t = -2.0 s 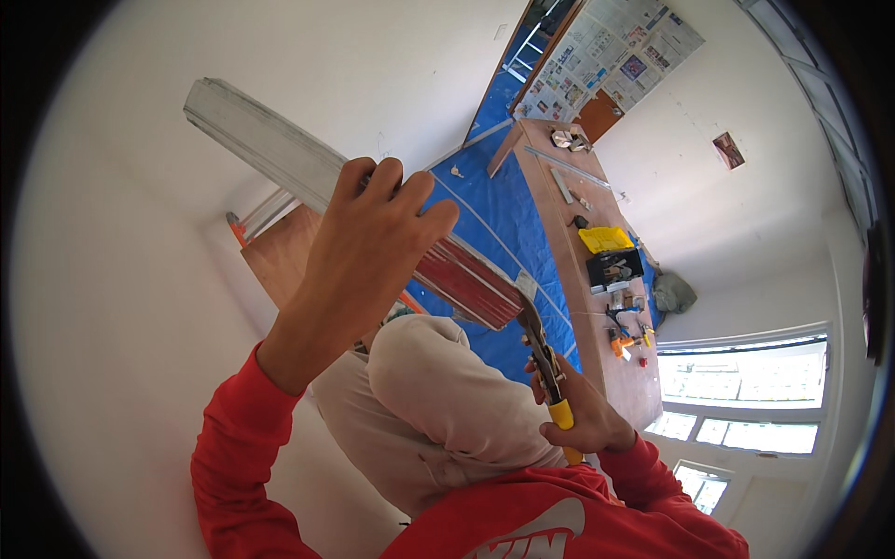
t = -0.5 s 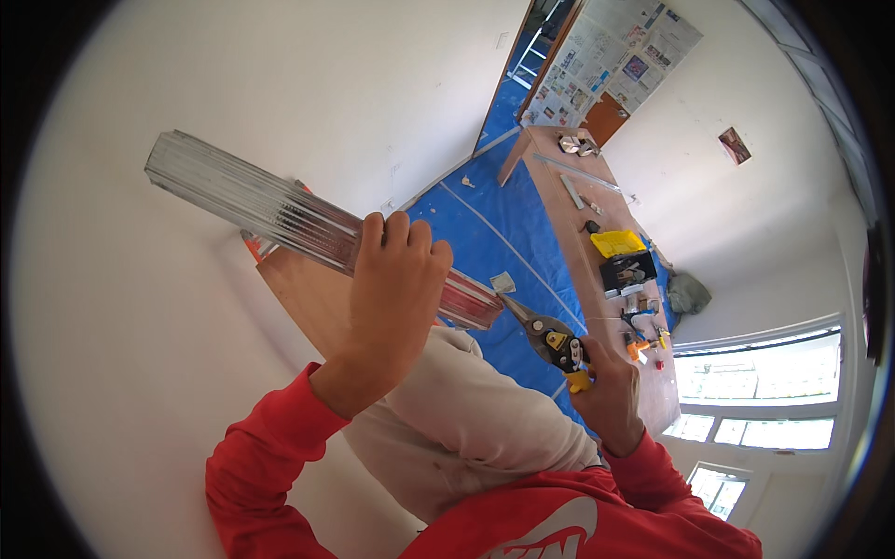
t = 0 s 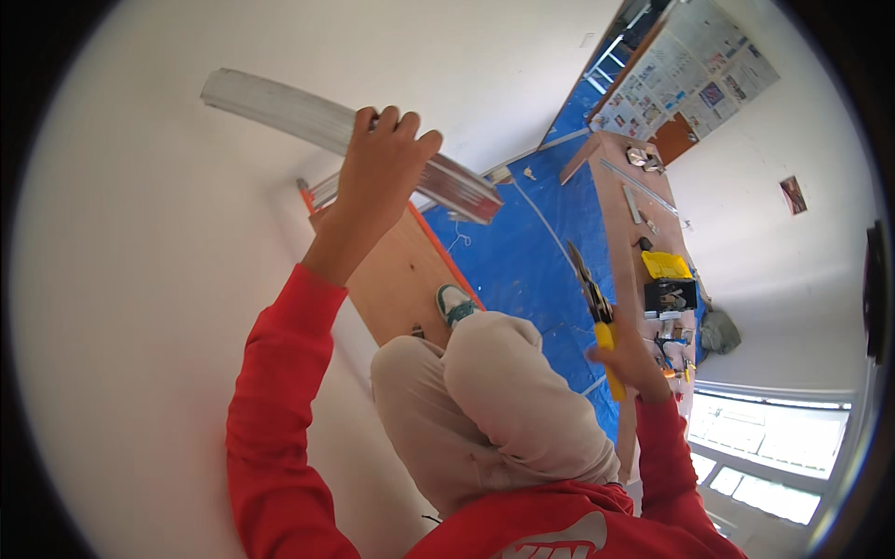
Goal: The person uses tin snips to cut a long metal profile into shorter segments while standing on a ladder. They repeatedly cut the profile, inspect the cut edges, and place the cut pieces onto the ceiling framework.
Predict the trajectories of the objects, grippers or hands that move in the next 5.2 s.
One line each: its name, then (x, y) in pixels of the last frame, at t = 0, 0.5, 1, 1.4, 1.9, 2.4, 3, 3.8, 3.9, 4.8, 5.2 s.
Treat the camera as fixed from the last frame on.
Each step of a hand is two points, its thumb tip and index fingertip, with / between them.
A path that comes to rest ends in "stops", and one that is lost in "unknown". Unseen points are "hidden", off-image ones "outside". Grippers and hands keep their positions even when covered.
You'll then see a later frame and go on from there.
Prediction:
silver metal channel profile: (357, 137) (342, 190) (368, 194) (353, 207) (362, 234) (346, 239) (375, 231) (394, 242) (390, 240) (379, 248) (413, 250)
yellow-handled tin snips: (598, 316) (429, 280) (412, 287) (396, 270) stops
left hand: (399, 160)/(420, 147) (361, 190)/(369, 167) (371, 196)/(373, 182) (380, 205)/(385, 195) (395, 238)/(401, 231) (400, 243)/(406, 237) (419, 251)/(429, 246) (433, 250)/(441, 242) (433, 250)/(441, 242) (407, 242)/(407, 225) (440, 241)/(430, 222)
right hand: (587, 353)/(596, 314) (411, 295)/(430, 281) (391, 287)/(401, 264) (429, 253)/(435, 253) (453, 247)/(456, 249) (459, 242)/(461, 249) (472, 260)/(475, 266) (492, 256)/(493, 255) (493, 255)/(494, 255) (575, 241)/(593, 226) (482, 225)/(476, 216)

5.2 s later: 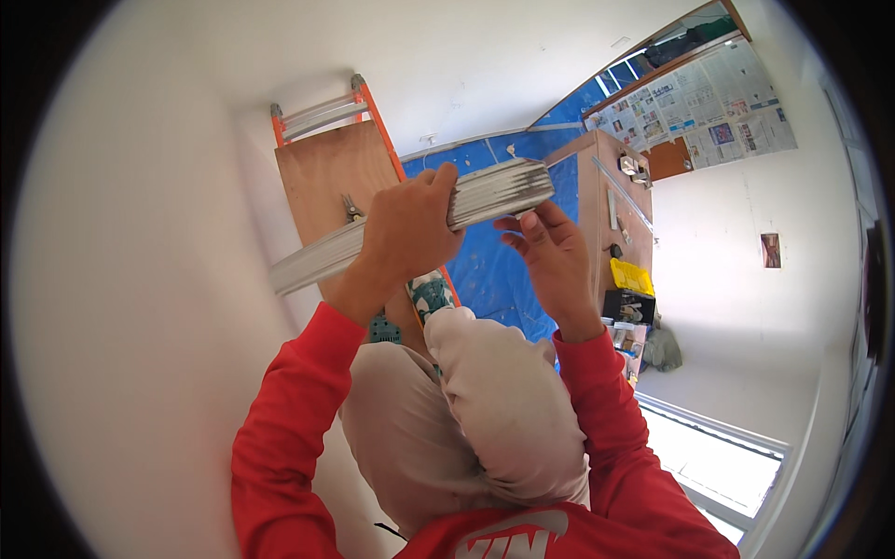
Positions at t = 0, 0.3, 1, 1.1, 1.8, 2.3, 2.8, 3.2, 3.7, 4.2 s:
silver metal channel profile: (414, 221) (400, 220) (399, 194) (420, 193) (313, 120) (299, 127) hidden hidden hidden hidden
left hand: (450, 217)/(445, 190) (439, 208)/(436, 181) (450, 186)/(441, 154) (480, 189)/(472, 151) outside outside unknown
right hand: (522, 216)/(509, 199) (521, 215)/(515, 211) (606, 244)/(617, 240) (587, 253)/(597, 247) (424, 367)/(403, 335) (427, 396)/(400, 272) (388, 501)/(299, 350) unknown

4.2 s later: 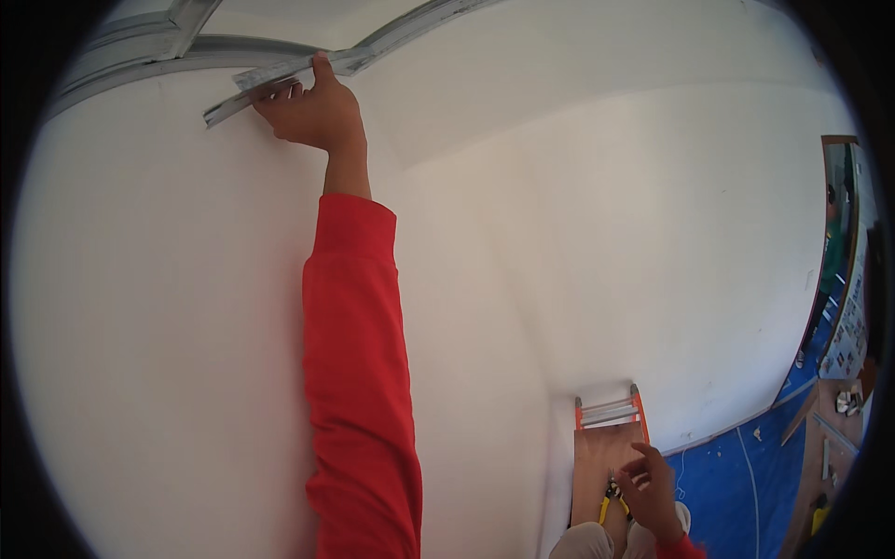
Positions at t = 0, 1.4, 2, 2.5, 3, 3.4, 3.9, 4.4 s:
silver metal channel profile: (280, 77) (306, 51) (310, 59) (389, 82) (485, 153) (395, 91) (321, 93) (325, 78)
left hand: (323, 58)/(270, 81) (346, 45)/(308, 76) (346, 48)/(324, 74) (393, 67)/(392, 67) (414, 102)/(459, 94) (402, 113)/(378, 110) (368, 62)/(347, 73) (358, 55)/(337, 75)
right hand: (614, 477)/(631, 442) (621, 485)/(636, 468) (625, 484)/(635, 472) (622, 480)/(634, 465) (551, 264)/(541, 210) (432, 96)/(427, 95) (320, 91)/(299, 76) (687, 198)/(697, 146)

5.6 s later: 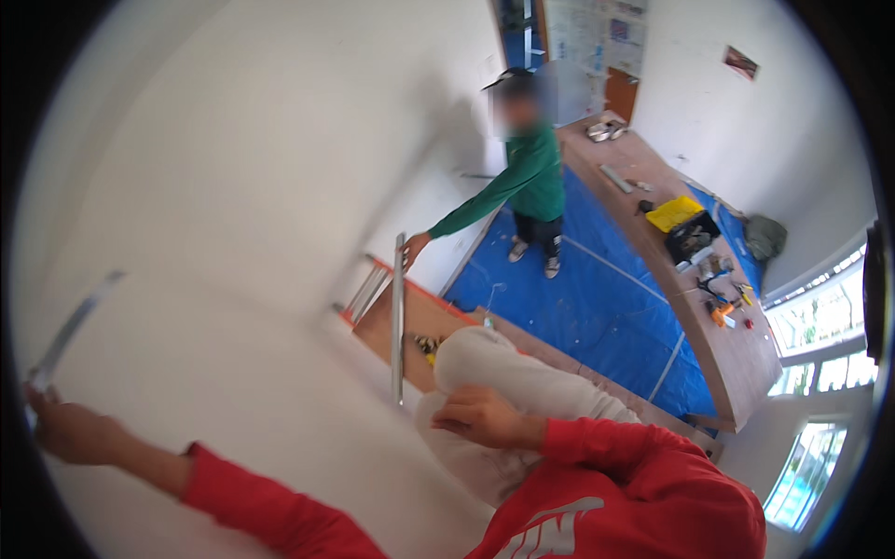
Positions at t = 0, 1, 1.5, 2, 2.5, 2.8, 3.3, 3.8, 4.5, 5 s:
silver metal channel profile: (50, 361) (359, 410) (369, 408) (378, 390) (393, 360) (391, 334) (402, 342) (408, 345) stops
yellow-handled tin snips: (431, 349) (431, 349) (431, 349) (435, 347) (453, 305) (473, 318) (473, 336) stops
right hand: (435, 431)/(438, 421) (441, 361)/(447, 340) (437, 378)/(452, 338) (440, 360)/(447, 357) (479, 331)/(463, 304) (506, 352)/(486, 306) (508, 368)/(488, 321) (517, 366)/(496, 319) stops

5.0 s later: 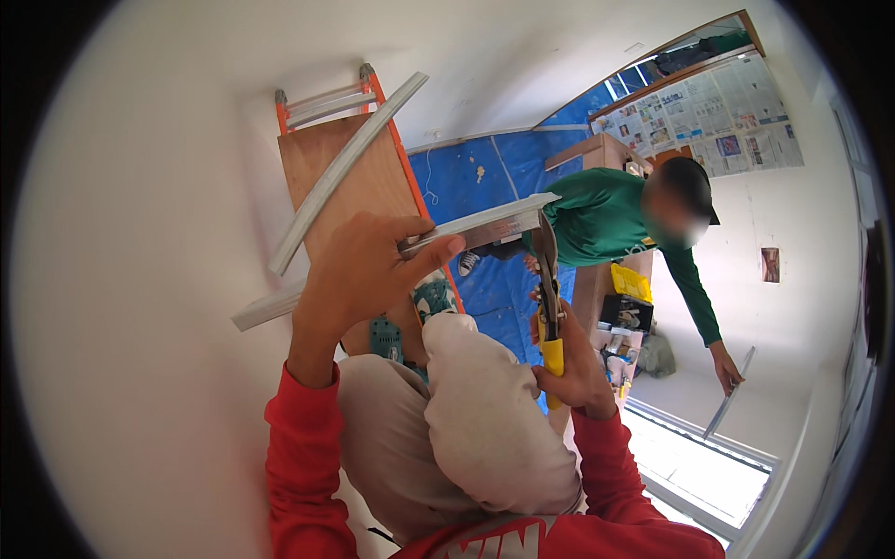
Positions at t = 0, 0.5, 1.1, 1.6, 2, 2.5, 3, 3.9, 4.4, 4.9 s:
silver metal channel profile: (406, 247) (405, 254) (414, 259) (413, 259) (422, 266) (413, 272) (407, 255) (444, 274) (439, 275) (435, 274)
yellow-handled tin snips: (550, 312) (551, 322) (548, 330) (554, 327) (563, 340) (555, 342) (580, 370) (655, 364) (659, 367) (662, 371)
left hand: (460, 243)/(427, 246) (457, 250)/(423, 251) (460, 258)/(436, 256) (461, 255)/(431, 253) (468, 266)/(441, 265) (457, 267)/(431, 270) (443, 270)/(425, 254) (505, 313)/(458, 272) (505, 316)/(453, 273) (489, 312)/(456, 272)
right hand: (538, 375)/(537, 296) (541, 381)/(534, 311) (529, 387)/(525, 332) (536, 379)/(544, 331) (545, 404)/(538, 343) (542, 393)/(545, 345) (584, 430)/(568, 365) (671, 425)/(661, 348) (675, 424)/(655, 378) (684, 420)/(664, 379)

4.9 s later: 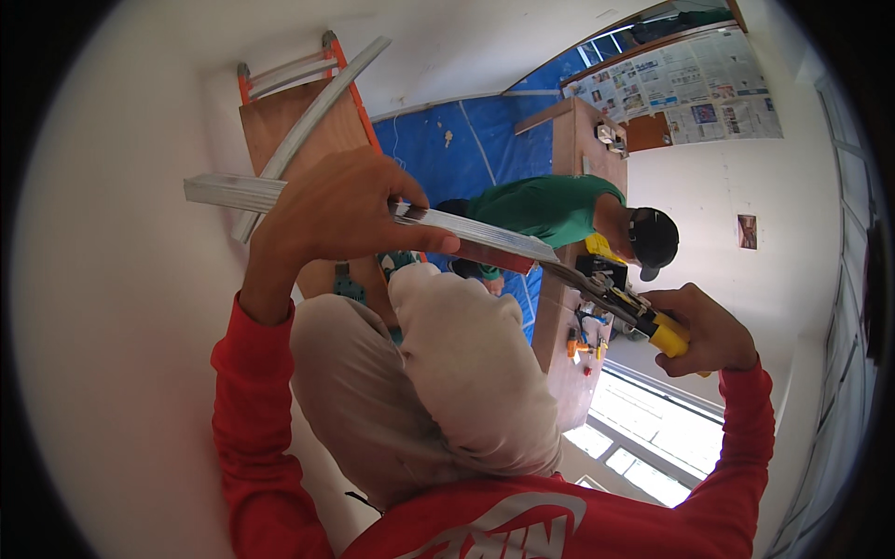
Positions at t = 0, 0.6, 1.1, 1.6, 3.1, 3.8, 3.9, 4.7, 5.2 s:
silver metal channel profile: (385, 212) (380, 205) (380, 203) (381, 198) (399, 186) (396, 181) (396, 182) (390, 184) (386, 193)
yellow-handled tin snips: (633, 312) (627, 306) (626, 309) (624, 313) (639, 315) (640, 313) (642, 310) (637, 290) (616, 326)
left hand: (441, 248)/(408, 212) (450, 251)/(401, 200) (441, 253)/(407, 194) (442, 251)/(415, 185) (448, 258)/(442, 174) (440, 254)/(445, 172) (447, 255)/(443, 175) (443, 241)/(434, 170) (426, 246)/(423, 177)
right hand: (662, 366)/(636, 323) (660, 362)/(629, 320) (656, 369)/(625, 329) (651, 370)/(622, 337) (672, 377)/(638, 311) (683, 364)/(642, 308) (686, 362)/(644, 306) (676, 337)/(658, 278) (645, 381)/(620, 302)

